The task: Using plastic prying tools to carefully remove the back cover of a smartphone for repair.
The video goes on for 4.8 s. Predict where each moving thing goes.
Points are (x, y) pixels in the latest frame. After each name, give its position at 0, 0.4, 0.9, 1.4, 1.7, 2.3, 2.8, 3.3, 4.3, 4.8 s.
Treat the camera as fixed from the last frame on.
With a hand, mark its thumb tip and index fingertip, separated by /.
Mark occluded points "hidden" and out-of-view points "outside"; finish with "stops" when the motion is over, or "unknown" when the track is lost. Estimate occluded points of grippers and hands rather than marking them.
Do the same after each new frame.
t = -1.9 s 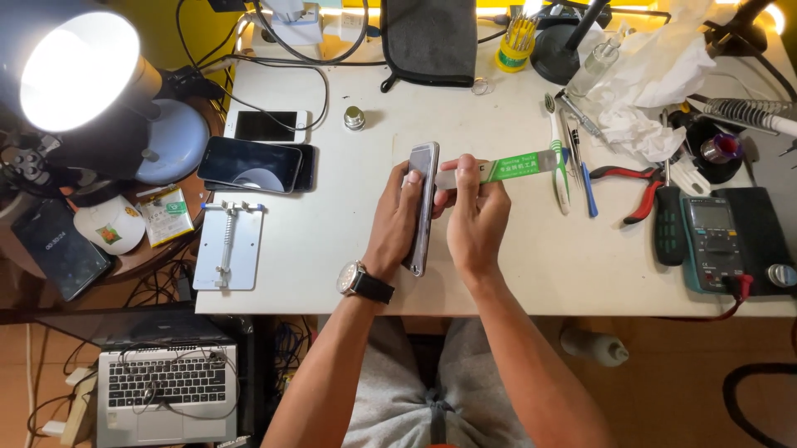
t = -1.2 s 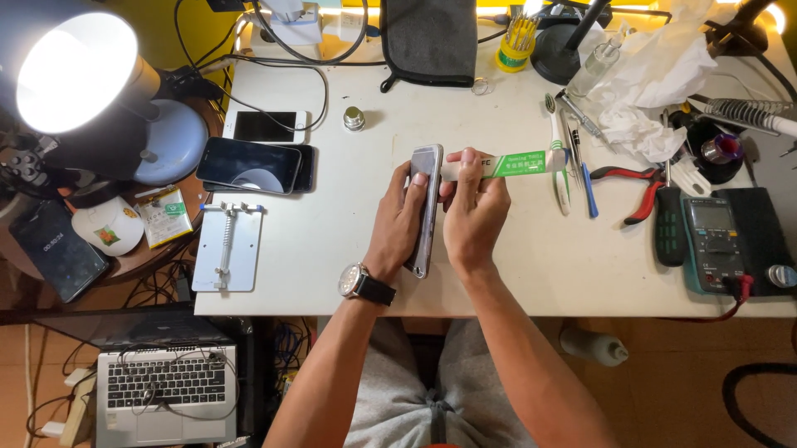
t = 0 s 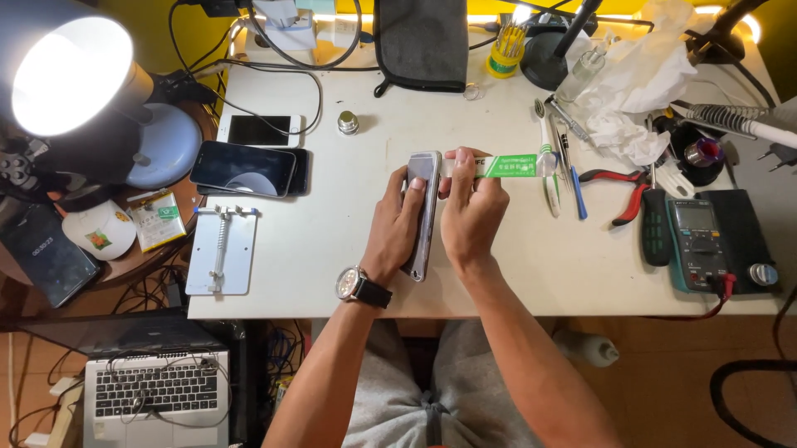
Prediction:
silver smartphone: (423, 215) (426, 215) (422, 215) (423, 214) (426, 215) (414, 209) (410, 206) (413, 205) (406, 200) (400, 195)
green-labelled metal prying tool: (498, 165) (501, 177) (494, 180) (499, 169) (501, 172) (478, 174) (475, 212) (480, 238) (480, 242) (476, 248)
left hand: (419, 180)/(419, 169) (424, 178)/(421, 170) (419, 177)/(415, 168) (419, 178)/(415, 168) (424, 180)/(417, 168) (405, 173)/(410, 164) (399, 172)/(405, 166) (400, 171)/(401, 163) (393, 168)/(394, 160) (385, 164)/(390, 160)
right hand: (467, 152)/(451, 156) (448, 169)/(453, 166) (439, 163)/(447, 160) (441, 162)/(448, 160) (450, 165)/(455, 165) (426, 167)/(427, 168) (422, 214)/(425, 206) (428, 239)/(430, 239) (426, 242)/(430, 243) (420, 249)/(424, 249)

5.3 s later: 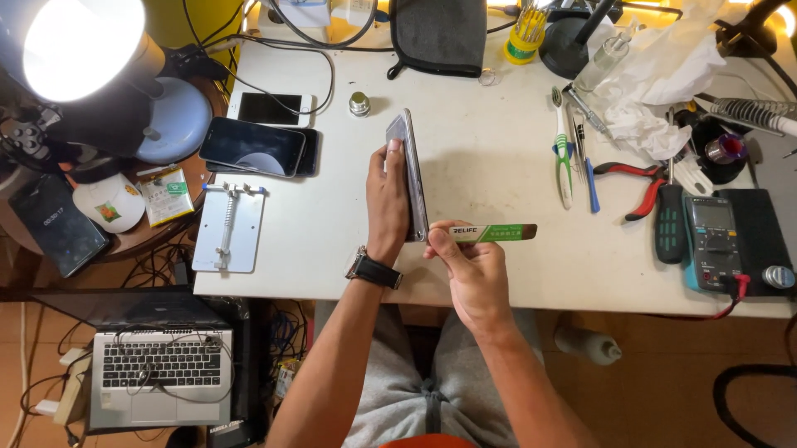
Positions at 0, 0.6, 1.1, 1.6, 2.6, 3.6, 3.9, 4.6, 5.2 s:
green-labelled metal prying tool: (483, 233) (498, 225) (488, 223) (500, 230) (505, 212) (487, 215) (485, 220) (467, 218) (480, 214)
left hand: (394, 141)/(399, 147) (393, 140)/(392, 148) (387, 137)/(399, 154) (383, 138)/(387, 150) (390, 149)/(399, 156) (348, 154)/(395, 129) (354, 151)/(384, 135) (361, 153)/(388, 129) (366, 150)/(391, 128)
right hand: (434, 235)/(432, 232) (447, 223)/(446, 226) (431, 215)/(431, 213) (442, 217)/(444, 216) (461, 203)/(456, 197) (466, 194)/(468, 183) (461, 198)/(469, 193) (441, 189)/(451, 186) (450, 182)/(459, 182)

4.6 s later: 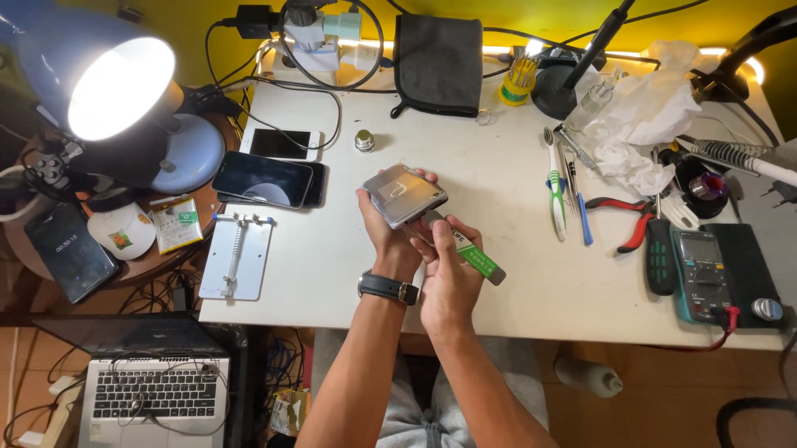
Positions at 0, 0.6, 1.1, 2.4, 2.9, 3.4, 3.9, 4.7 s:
silver smartphone: (403, 195) (408, 195) (417, 200) (442, 217) (432, 215) (449, 215) (443, 212) (440, 214)
green-labelled metal prying tool: (466, 249) (478, 245) (509, 239) (523, 201) (507, 197) (522, 193) (524, 206) (518, 215)
left hand: (365, 186)/(391, 164) (370, 184)/(393, 163) (362, 187)/(380, 168) (473, 266)/(448, 180) (469, 259)/(436, 189) (482, 258)/(446, 188) (473, 253)/(444, 186) (473, 258)/(443, 187)
right hand: (441, 222)/(450, 218) (449, 215)/(458, 215) (473, 218)/(481, 218) (475, 199)/(473, 196) (455, 195)/(451, 192) (478, 194)/(474, 192) (472, 202)/(472, 196) (468, 211)/(466, 202)

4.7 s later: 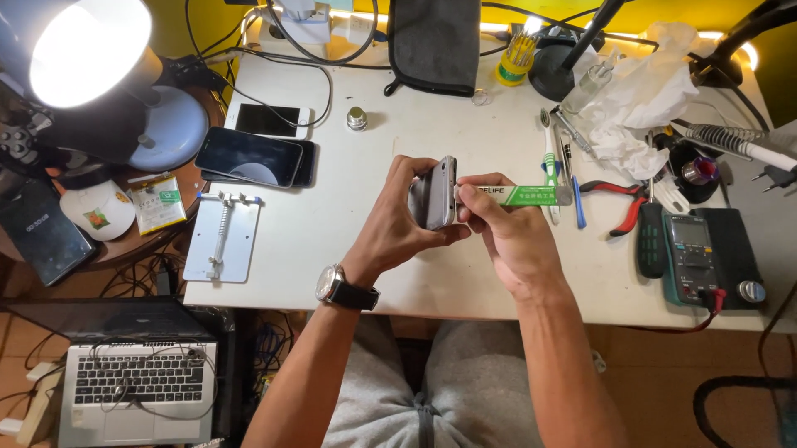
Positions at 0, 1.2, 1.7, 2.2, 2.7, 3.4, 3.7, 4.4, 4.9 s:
green-labelled metal prying tool: (514, 195) (529, 194) (509, 198) (537, 189) (523, 191) (531, 200) (534, 202) (530, 214) (534, 244)
left hand: (469, 239)/(438, 167) (471, 238)/(440, 170) (463, 236)/(433, 167) (469, 242)/(451, 158) (464, 239)/(446, 161) (467, 237)/(445, 158) (467, 243)/(447, 160) (469, 239)/(447, 159) (463, 223)/(440, 148)
right hand: (464, 191)/(461, 183) (468, 196)/(470, 192) (459, 195)/(456, 191) (474, 194)/(477, 190) (473, 195)/(471, 191) (480, 200)/(475, 197) (476, 206)/(474, 201) (484, 207)/(478, 202) (480, 225)/(477, 215)

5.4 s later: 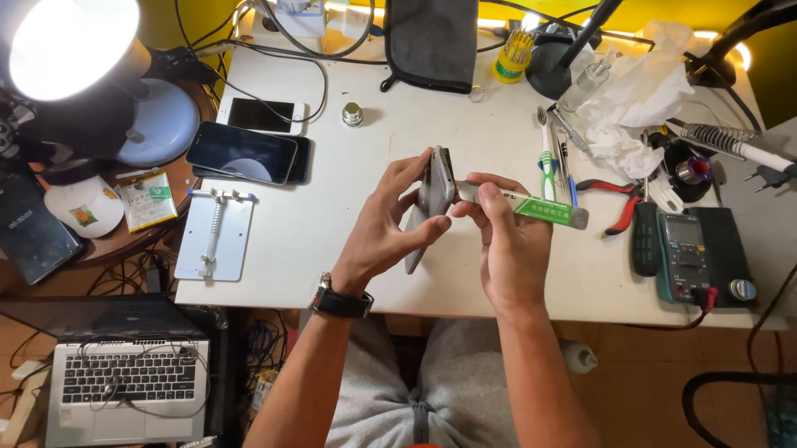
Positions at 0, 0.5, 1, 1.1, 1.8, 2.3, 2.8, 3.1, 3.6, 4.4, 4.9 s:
silver smartphone: (431, 199) (438, 207) (437, 208) (436, 208) (437, 209) (440, 213) (444, 213) stops
green-labelled metal prying tool: (522, 204) (538, 199) (539, 197) (541, 202) (540, 208) (540, 203) (542, 198) (548, 215) (543, 238) (550, 227) (551, 222)
left hand: (454, 225)/(431, 151) (458, 240)/(439, 158) (458, 238)/(443, 161) (457, 236)/(442, 159) (458, 241)/(442, 162) (459, 248)/(448, 166) (463, 250)/(449, 167) (463, 238)/(448, 162) stops
right hand: (487, 188)/(475, 182) (492, 191)/(477, 191) (486, 193)/(475, 188) (486, 193)/(473, 187) (489, 197)/(478, 191) (484, 205)/(479, 196) (486, 206)/(478, 198) (485, 197)/(479, 187) (487, 203)/(484, 191) (494, 204)/(489, 199) (497, 201)/(492, 196)

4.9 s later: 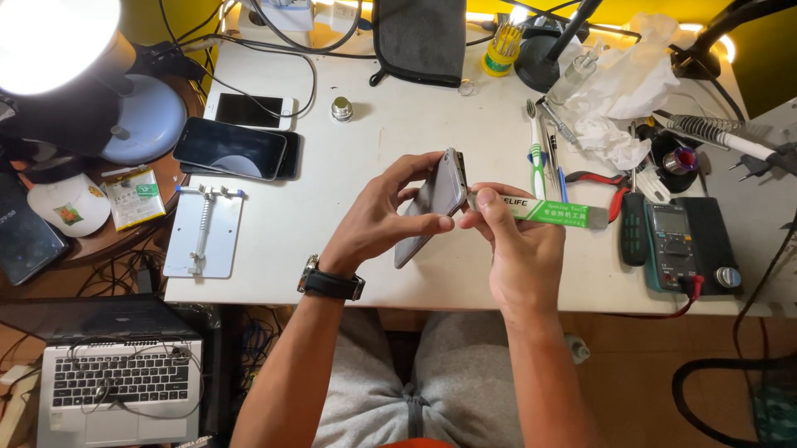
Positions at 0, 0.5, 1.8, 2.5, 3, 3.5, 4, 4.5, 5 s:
silver smartphone: (435, 199) (435, 205) (406, 192) (428, 194) (461, 198) (465, 206) (460, 205) (462, 208) (462, 201)
green-labelled metal prying tool: (539, 212) (537, 195) (486, 170) stops
blue plastic prying tool: (563, 187) (563, 187) (568, 176) (516, 173) (545, 186) (540, 175) (531, 163) (533, 168) (547, 182)
left hand: (455, 232)/(441, 155) (451, 240)/(440, 159) (423, 165)/(383, 129) (467, 216)/(409, 146) (491, 230)/(454, 147) (488, 242)/(468, 153) (479, 244)/(472, 147) (479, 247)/(472, 152) (482, 236)/(474, 143)
right hand: (487, 192)/(482, 188) (477, 196)/(473, 194) (562, 187)/(563, 181) (519, 208)/(510, 182) (524, 189)/(528, 173) (515, 185)/(531, 167) (503, 172)/(520, 163) (507, 173)/(520, 166) (524, 182)/(533, 179)

